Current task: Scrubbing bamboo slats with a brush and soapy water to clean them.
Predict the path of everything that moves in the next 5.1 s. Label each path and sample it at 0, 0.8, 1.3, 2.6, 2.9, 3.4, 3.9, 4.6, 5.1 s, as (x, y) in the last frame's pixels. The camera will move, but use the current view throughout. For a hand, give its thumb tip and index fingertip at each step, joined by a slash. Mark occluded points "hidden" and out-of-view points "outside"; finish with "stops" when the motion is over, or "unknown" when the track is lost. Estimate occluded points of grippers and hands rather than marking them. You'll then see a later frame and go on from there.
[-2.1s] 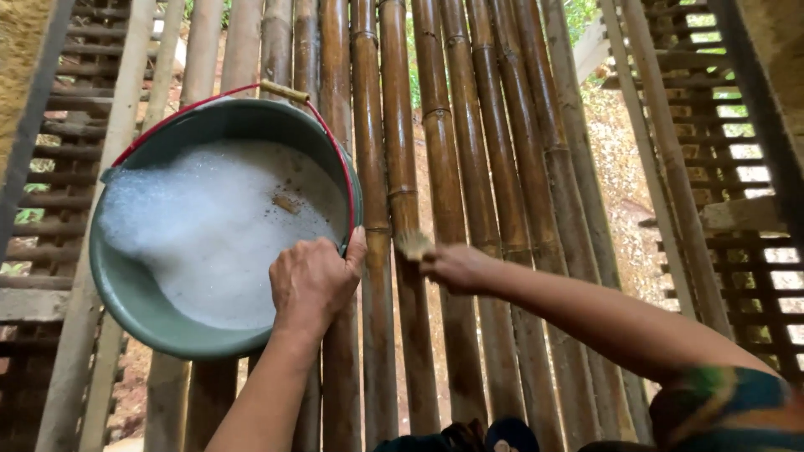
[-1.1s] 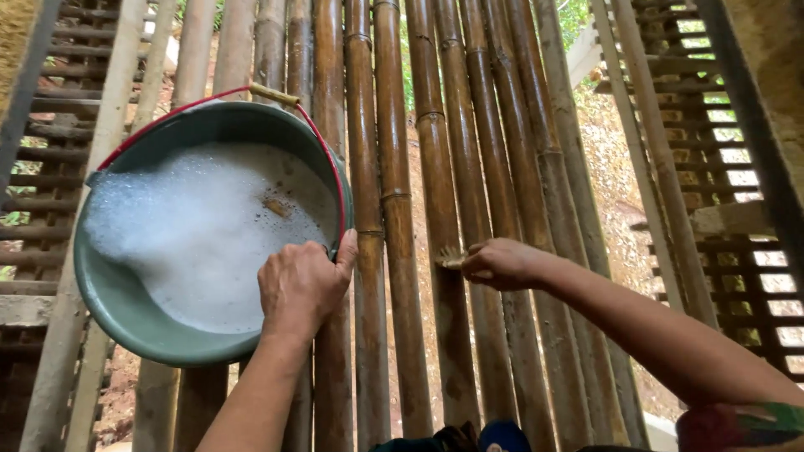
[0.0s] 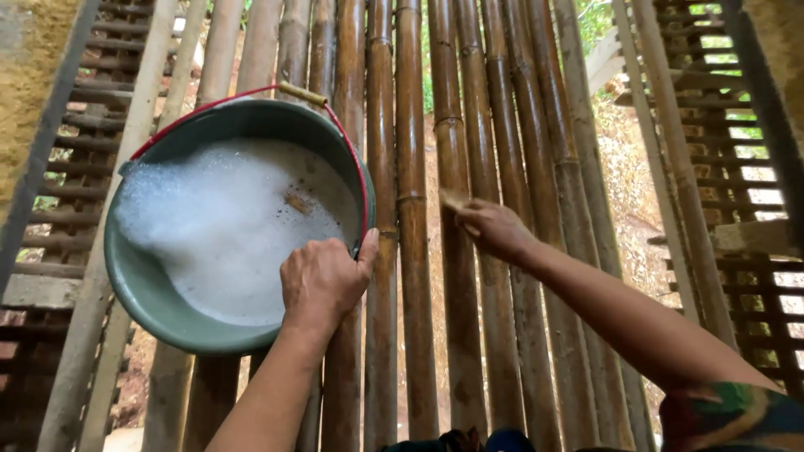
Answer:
small wooden scrub brush: (455, 203) (392, 178) (413, 295) (429, 186) (421, 139) (463, 263) (498, 226) (524, 179) (539, 244)
right hand: (465, 229)/(462, 228) (403, 212)/(397, 205) (431, 301)/(423, 299) (438, 198)/(438, 204) (419, 172)/(417, 177) (483, 276)/(474, 276) (511, 248)/(503, 246) (529, 205)/(525, 203) (566, 253)/(545, 249)

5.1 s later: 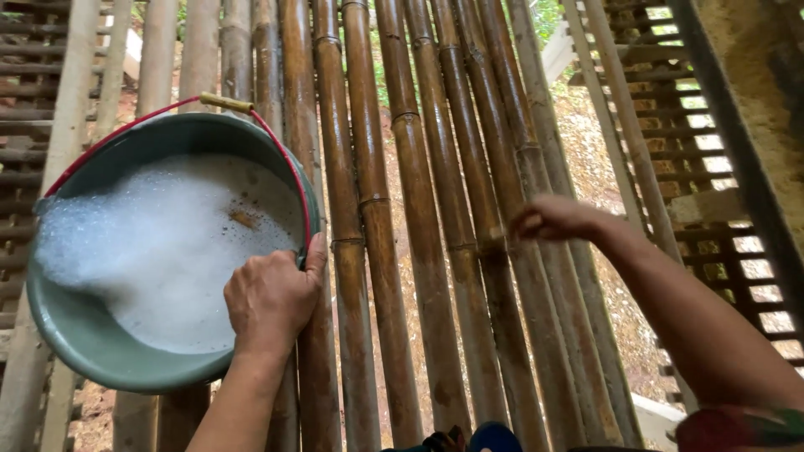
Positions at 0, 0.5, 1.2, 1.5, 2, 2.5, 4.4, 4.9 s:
green bucket with red handle: (173, 251) (176, 249) (178, 248) (178, 247) (176, 247) (179, 244) (166, 377) (168, 370)
small wooden scrub brush: (502, 234) (461, 213) (507, 169) (535, 263) (447, 173) (433, 209) (252, 222) (309, 141)
left hand: (320, 238)/(295, 279) (321, 237)/(298, 274) (320, 234)/(296, 275) (322, 234)/(297, 276) (323, 237)/(298, 275) (323, 237)/(295, 277) (327, 409)/outside (330, 398)/(300, 441)
right hand: (529, 240)/(509, 237) (480, 231)/(473, 229) (516, 191)/(510, 190) (553, 274)/(545, 276) (460, 198)/(456, 196) (454, 223)/(447, 221) (247, 245)/(230, 248) (313, 166)/(307, 165)

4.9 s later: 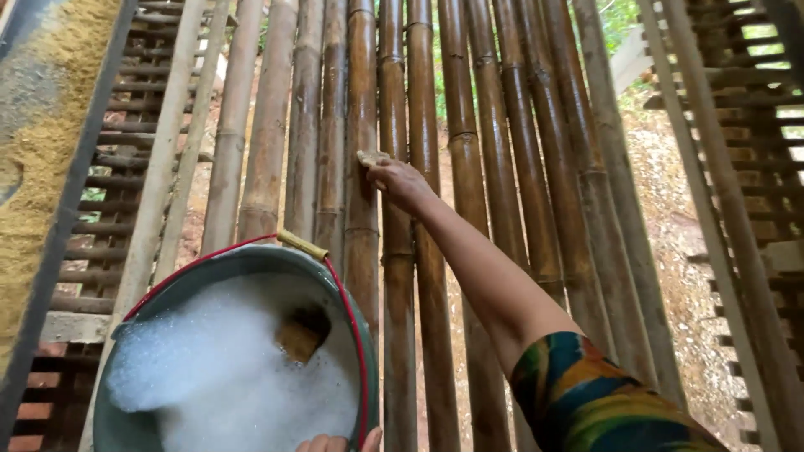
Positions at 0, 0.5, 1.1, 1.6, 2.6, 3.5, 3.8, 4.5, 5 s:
green bucket with red handle: (236, 370) (240, 373) (239, 388) (238, 387) (240, 388) (244, 385) (242, 388) stops
small wooden scrub brush: (372, 159) (377, 296) (404, 338) (424, 233) (478, 288) (401, 329) (405, 295) (406, 320) (403, 365)
left hand: (378, 416)/outside (385, 413)/outside (388, 419)/(356, 433) (385, 424)/(356, 431) (387, 424)/(356, 431) (389, 401)/(358, 418) (389, 402)/(358, 418) (391, 407)/(355, 415) (390, 406)/(360, 420)
right hand: (373, 183)/(368, 182) (373, 316)/(372, 313) (405, 371)/(390, 363) (424, 259)/(418, 259) (492, 313)/(476, 310) (409, 371)/(393, 360) (426, 318)/(426, 323) (427, 343)/(419, 338) (418, 386)/(405, 383)

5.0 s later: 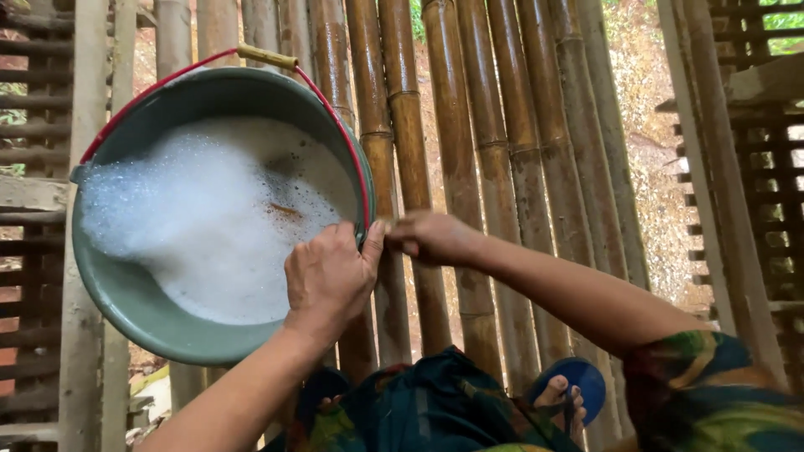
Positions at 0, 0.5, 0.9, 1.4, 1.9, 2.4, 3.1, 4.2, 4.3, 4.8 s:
small wooden scrub brush: (388, 229) (395, 243) (420, 149) (432, 159) (475, 226) (504, 153) (536, 138) (580, 222) (559, 201) (540, 187)
left hand: (382, 222)/(352, 253) (382, 222)/(350, 251) (377, 221)/(353, 254) (381, 229)/(347, 256) (379, 230)/(346, 257) (378, 232)/(347, 260) (372, 232)/(341, 263) (373, 230)/(344, 254) (374, 230)/(346, 254) (364, 246)/(337, 246)
right hand: (404, 247)/(392, 244) (412, 268)/(402, 267) (427, 181)/(421, 175) (447, 181)/(439, 177) (501, 253)/(488, 254) (518, 175)/(499, 173) (544, 161)/(536, 156) (596, 227)/(589, 231) (581, 200)/(568, 202) (277, 231)/(274, 236)

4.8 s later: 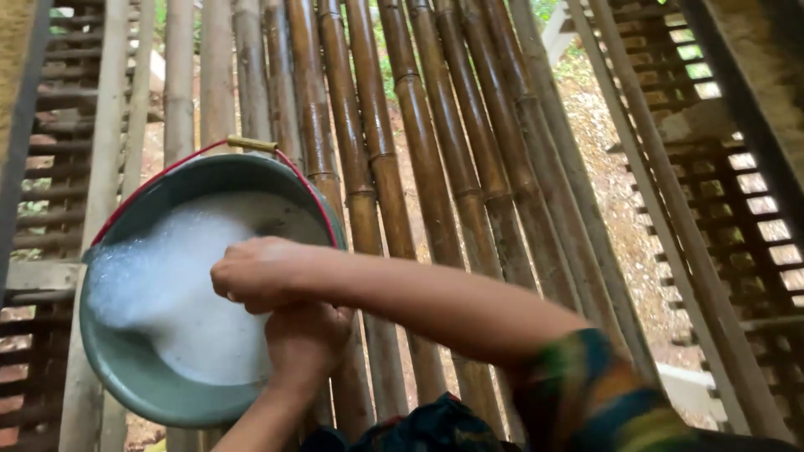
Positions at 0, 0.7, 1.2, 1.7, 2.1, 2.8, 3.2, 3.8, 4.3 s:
green bucket with red handle: (212, 289) (207, 269) (204, 265) (203, 274) (205, 281) (224, 283) (230, 280) stops
small wooden scrub brush: (504, 229) (473, 213) (496, 297) (484, 287) (495, 205) (456, 187) (448, 260) (390, 329) (412, 260)
left hand: (344, 297)/(321, 299) (350, 286)/(327, 300) (350, 291)/(326, 304) (351, 295)/(326, 303) (348, 289)/(321, 300) (354, 289)/(325, 298) (357, 295)/(324, 295) (347, 290)/(316, 317) (353, 288)/(320, 312)
right hand: (262, 289)/(258, 294) (481, 222)/(471, 224) (503, 315)/(502, 316) (486, 316)/(491, 321) (505, 218)/(497, 217) (469, 214)/(462, 204) (460, 283)/(449, 274) (400, 377)/(395, 364) (429, 288)/(421, 290)

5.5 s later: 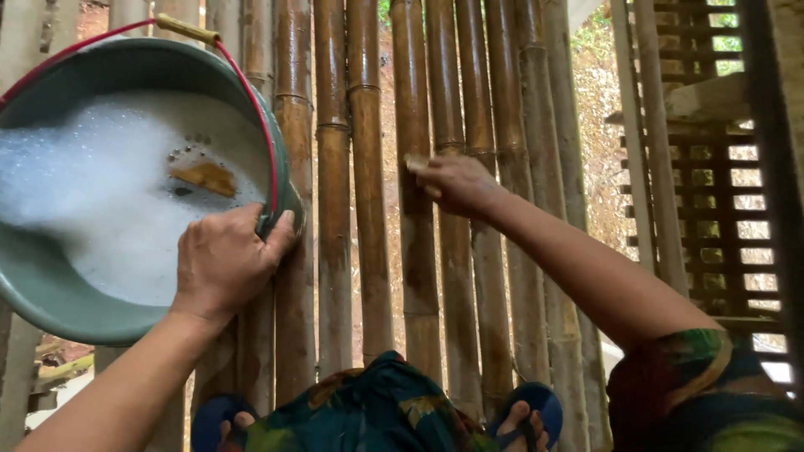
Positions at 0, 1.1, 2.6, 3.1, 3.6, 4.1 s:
small wooden scrub brush: (418, 164) (408, 252) (415, 178) (415, 225) (429, 189) (427, 204)
right hand: (429, 190)/(421, 182) (441, 257)/(438, 257) (429, 192)/(429, 195) (434, 253)/(428, 253) (454, 223)/(438, 214) (449, 244)/(437, 236)

